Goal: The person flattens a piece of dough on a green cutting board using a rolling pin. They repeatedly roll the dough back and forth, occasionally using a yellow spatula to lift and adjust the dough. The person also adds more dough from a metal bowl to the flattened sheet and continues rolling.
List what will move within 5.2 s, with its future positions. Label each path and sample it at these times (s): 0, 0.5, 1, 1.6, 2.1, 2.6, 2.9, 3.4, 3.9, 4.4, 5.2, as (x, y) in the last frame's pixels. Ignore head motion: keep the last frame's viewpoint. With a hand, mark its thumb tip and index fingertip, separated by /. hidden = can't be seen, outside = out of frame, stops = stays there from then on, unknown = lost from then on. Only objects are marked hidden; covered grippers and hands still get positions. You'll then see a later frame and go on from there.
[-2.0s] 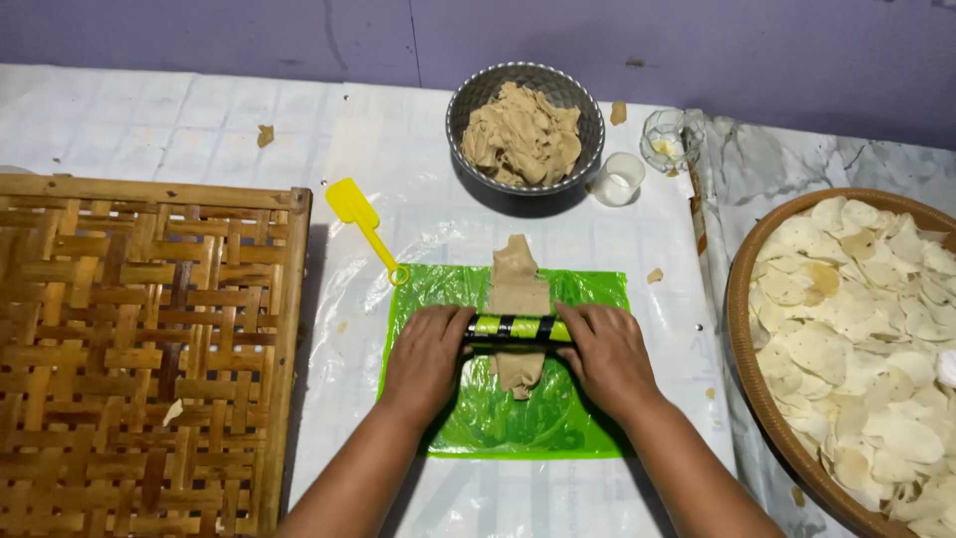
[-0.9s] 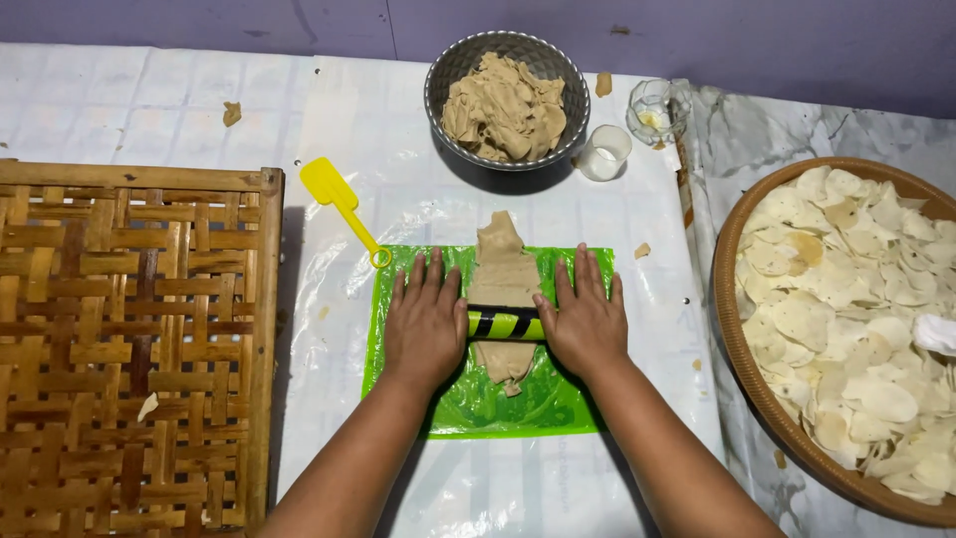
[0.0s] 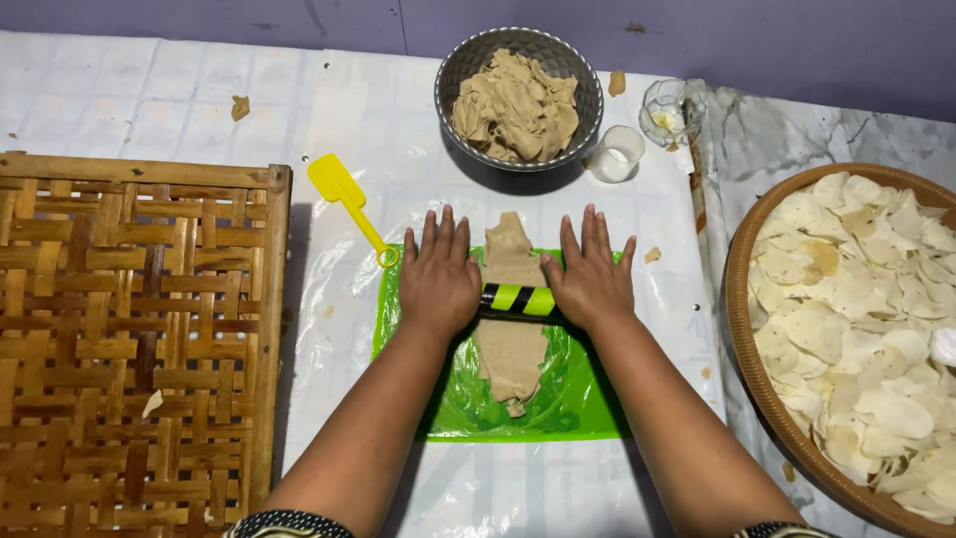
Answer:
green and black striped rolling pin: (517, 300) (518, 320) (511, 368) (514, 347) (513, 403) (521, 341) (512, 370) (520, 346) (510, 396) (509, 363) (505, 313)
flattened tan dough sheet: (512, 327) (515, 292) (515, 313) (515, 307) (518, 317) (518, 307) (515, 314) (516, 305) (507, 319) (505, 322) (502, 350)
left hand: (474, 258)/(463, 222) (468, 247)/(451, 214) (465, 347)/(458, 308) (471, 319)/(462, 285) (469, 412)/(462, 369) (474, 283)/(463, 241) (466, 348)/(463, 308) (473, 298)/(458, 260) (461, 410)/(458, 364) (439, 378)/(442, 336) (464, 265)/(448, 231)
right hand: (544, 251)/(566, 221) (564, 248)/(584, 220) (554, 343)/(575, 305) (550, 313)/(566, 279) (546, 424)/(573, 365) (554, 280)/(572, 247) (553, 344)/(572, 307) (563, 300)/(580, 275) (551, 401)/(577, 352) (573, 390)/(572, 351) (543, 285)/(566, 257)

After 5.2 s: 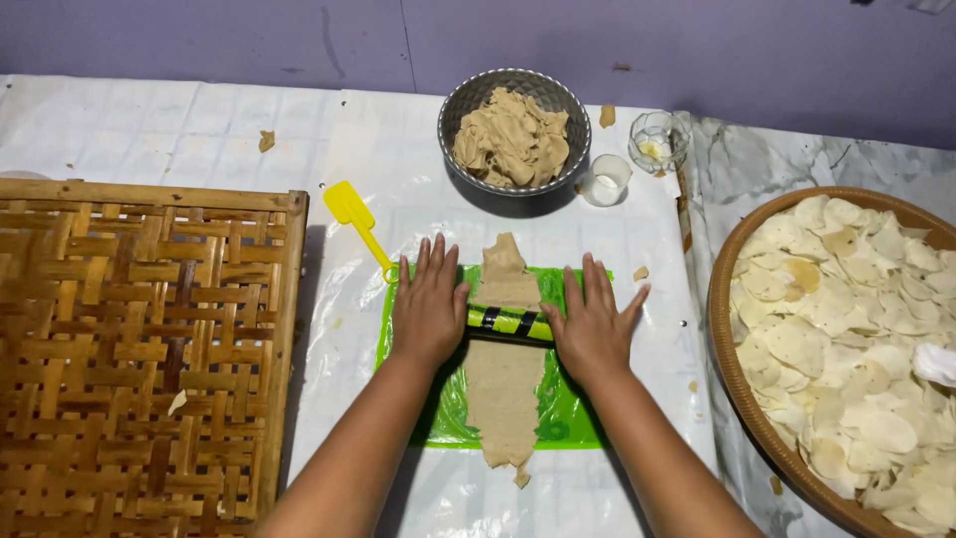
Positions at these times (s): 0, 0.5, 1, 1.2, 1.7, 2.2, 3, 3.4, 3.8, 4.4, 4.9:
green and black striped rolling pin: (508, 324) (505, 299) (504, 312) (507, 281) (501, 319) (506, 291) (510, 338) (501, 371) (510, 372) (501, 430) (639, 316)
yellow plastic spatula: (361, 227) (361, 227) (361, 227) (361, 227) (361, 227) (361, 227) (361, 227) (361, 227) (361, 227) (361, 227) (363, 202)
flattened tan dough sheet: (505, 359) (507, 362) (503, 351) (505, 354) (503, 353) (506, 345) (510, 364) (505, 331) (512, 327) (508, 336) (504, 345)
left hand: (469, 278)/(456, 248) (471, 269)/(457, 251) (468, 299)/(454, 270) (474, 238)/(459, 218) (465, 332)/(459, 297) (478, 252)/(468, 225) (480, 265)/(460, 229) (460, 337)/(459, 303) (463, 342)/(452, 304) (458, 435)/(452, 388) (406, 269)/(394, 249)
right hand: (543, 298)/(566, 274) (534, 274)/(562, 260) (527, 318)/(563, 285) (531, 247)/(552, 231) (541, 341)/(539, 303) (531, 260)/(549, 234) (552, 270)/(576, 242) (537, 340)/(553, 308) (549, 332)/(564, 303) (545, 447)/(542, 396) (652, 375)/(698, 346)

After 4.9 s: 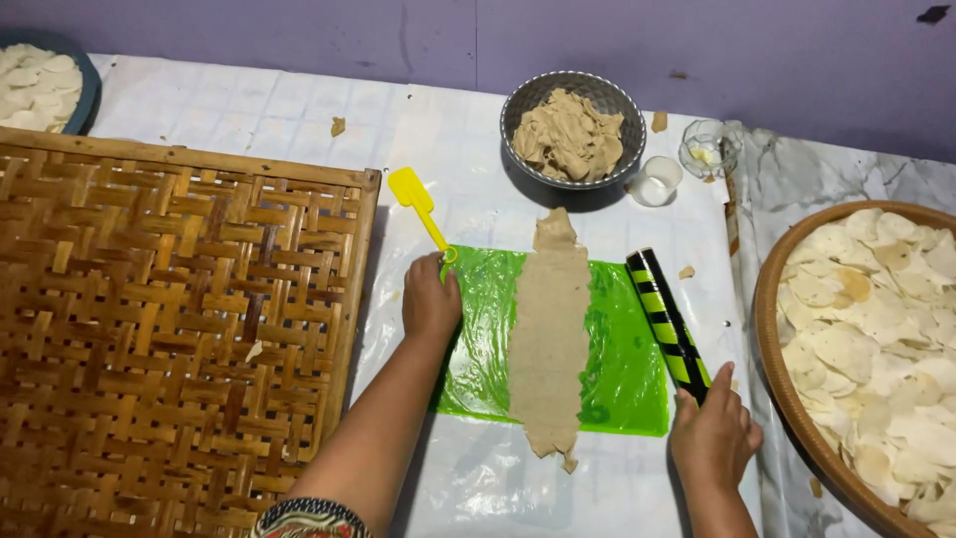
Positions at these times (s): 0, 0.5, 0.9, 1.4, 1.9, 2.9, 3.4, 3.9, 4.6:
green and black striped rolling pin: (672, 335) (687, 344) (690, 350) (690, 350) (690, 350) (690, 350) (690, 350) (690, 350) (702, 343)
yellow plastic spatula: (421, 211) (435, 216) (585, 369) (548, 446) (616, 460) (574, 279) (598, 280) (658, 401) (666, 413)
small tan dough scrap: hidden hidden hidden (554, 463) (560, 460) (504, 401) stops
left hand: (451, 276)/(441, 257) (430, 253)/(425, 250) (550, 426)/(558, 427) (526, 490)/(542, 454) (552, 460)/(549, 445) (466, 397)/(481, 372) (519, 273)/(514, 263) (557, 264)/(543, 245) (509, 338)/(487, 300)
right hand: (682, 395)/(730, 370) (687, 399)/(760, 380) (581, 389)/(569, 383) (555, 447)/(563, 440) (619, 455)/(620, 447) (574, 285)/(578, 283) (611, 286)/(604, 295) (666, 404)/(688, 402) (706, 390)/(732, 356)

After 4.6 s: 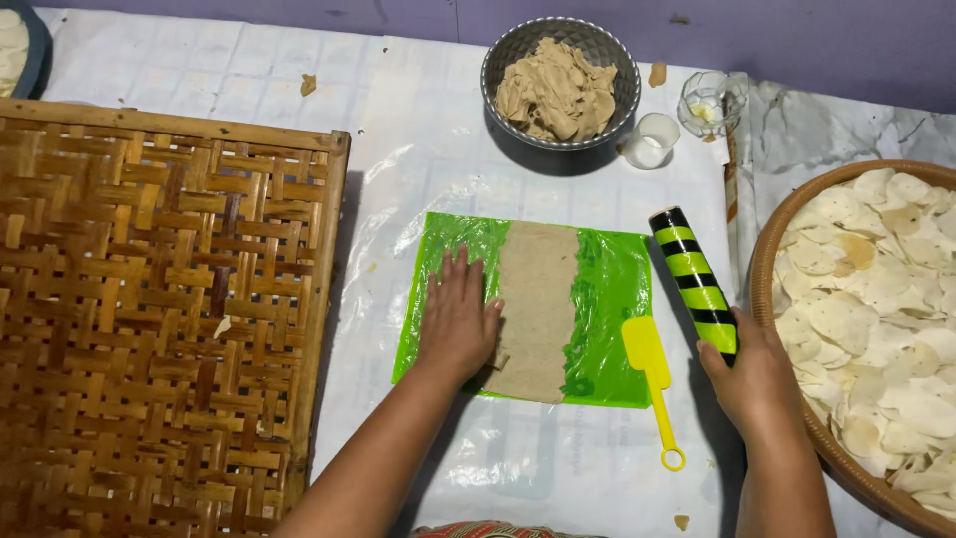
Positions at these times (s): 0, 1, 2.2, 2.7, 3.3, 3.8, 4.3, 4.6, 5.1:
green and black striped rolling pin: (705, 302) (496, 328) (508, 335) (493, 395) (507, 324) (501, 344) (509, 364) (492, 401) (498, 292)
flattened tan dough sheet: (533, 311) (528, 289) (533, 298) (526, 307) (527, 300) (527, 312) (525, 320) (521, 318) (512, 329)
left hand: (499, 300)/(475, 260) (454, 285)/(453, 246) (463, 276)/(455, 237) (461, 409)/(451, 363) (480, 286)/(473, 254) (470, 329)/(459, 289) (467, 307)/(460, 266) (470, 414)/(451, 362) (472, 289)/(463, 260)
right hand: (707, 350)/(737, 314) (528, 348)/(516, 304) (548, 273)/(572, 249) (548, 421)/(546, 370) (546, 298)/(566, 270) (537, 338)/(568, 298) (549, 306)/(574, 276) (528, 417)/(551, 355) (543, 315)/(538, 273)

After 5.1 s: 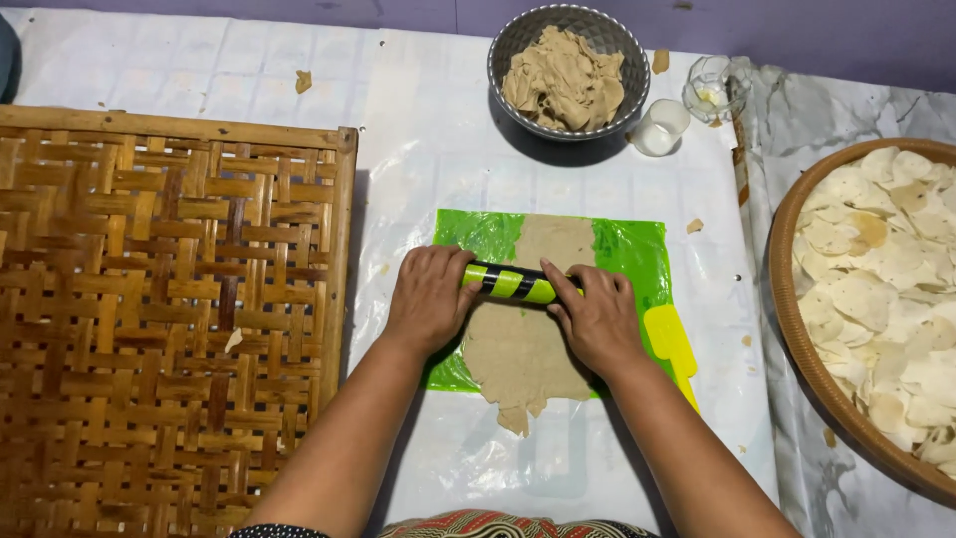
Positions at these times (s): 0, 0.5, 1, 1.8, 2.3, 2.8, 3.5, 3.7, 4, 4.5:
green and black striped rolling pin: (511, 284) (512, 271) (506, 290) (510, 292) (511, 318) (509, 336) (507, 335) (506, 349) (510, 310) (520, 379)
flattened tan dough sheet: (527, 320) (527, 327) (523, 330) (526, 321) (521, 345) (523, 311) (524, 310) (525, 314) (521, 338) (529, 314)
left hand: (482, 284)/(471, 255) (487, 288)/(468, 253) (473, 258)/(463, 242) (480, 315)/(469, 270) (477, 282)/(472, 258) (467, 331)/(452, 293) (460, 345)/(462, 301) (458, 372)/(458, 326) (485, 297)/(465, 259) (478, 389)/(475, 345)
right hand: (551, 307)/(545, 265) (555, 303)/(549, 257) (536, 265)/(557, 243) (552, 316)/(544, 271) (543, 301)/(564, 274) (537, 354)/(568, 303) (537, 355)/(562, 306) (535, 391)/(564, 334) (534, 293)/(559, 251) (551, 412)/(571, 358)

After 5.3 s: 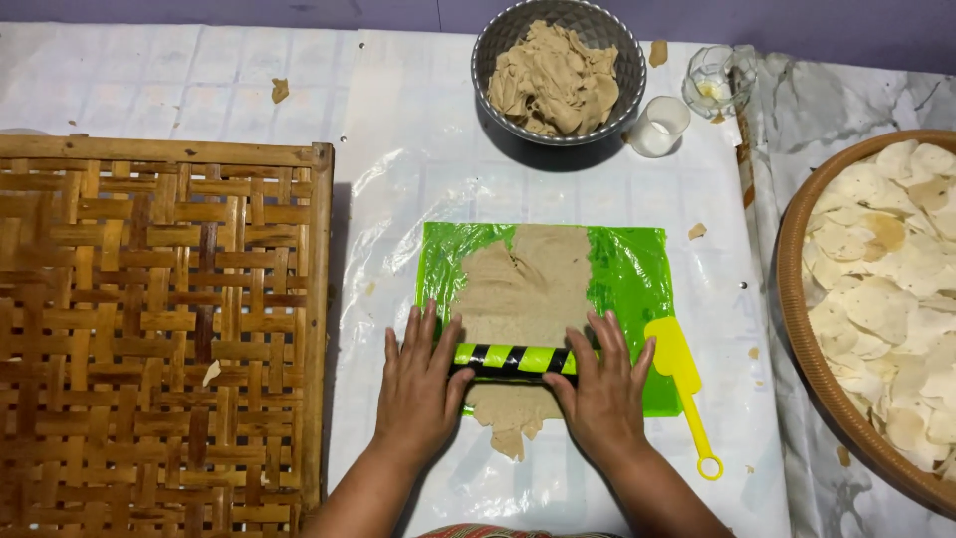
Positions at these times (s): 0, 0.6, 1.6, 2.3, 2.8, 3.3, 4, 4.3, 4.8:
green and black striped rolling pin: (515, 362) (510, 294) (508, 272) (502, 249) (502, 289) (500, 269) (493, 221) (504, 257) (508, 246)
flattened tan dough sheet: (523, 320) (514, 336) (514, 335) (517, 342) (509, 334) (509, 327) (514, 335) (508, 324) (514, 331)
left hand: (466, 367)/(456, 320) (468, 257)/(458, 236) (467, 248)/(450, 216) (470, 275)/(466, 229) (465, 276)/(458, 239) (458, 240)/(447, 208) (453, 145)/(431, 127) (459, 208)/(450, 178) (468, 192)/(454, 170)
right hand: (549, 372)/(574, 329) (542, 251)/(556, 220) (530, 273)/(566, 231) (538, 270)/(539, 231) (522, 285)/(552, 246) (520, 250)/(554, 214) (511, 226)/(538, 206) (537, 283)/(534, 241) (535, 198)/(559, 182)

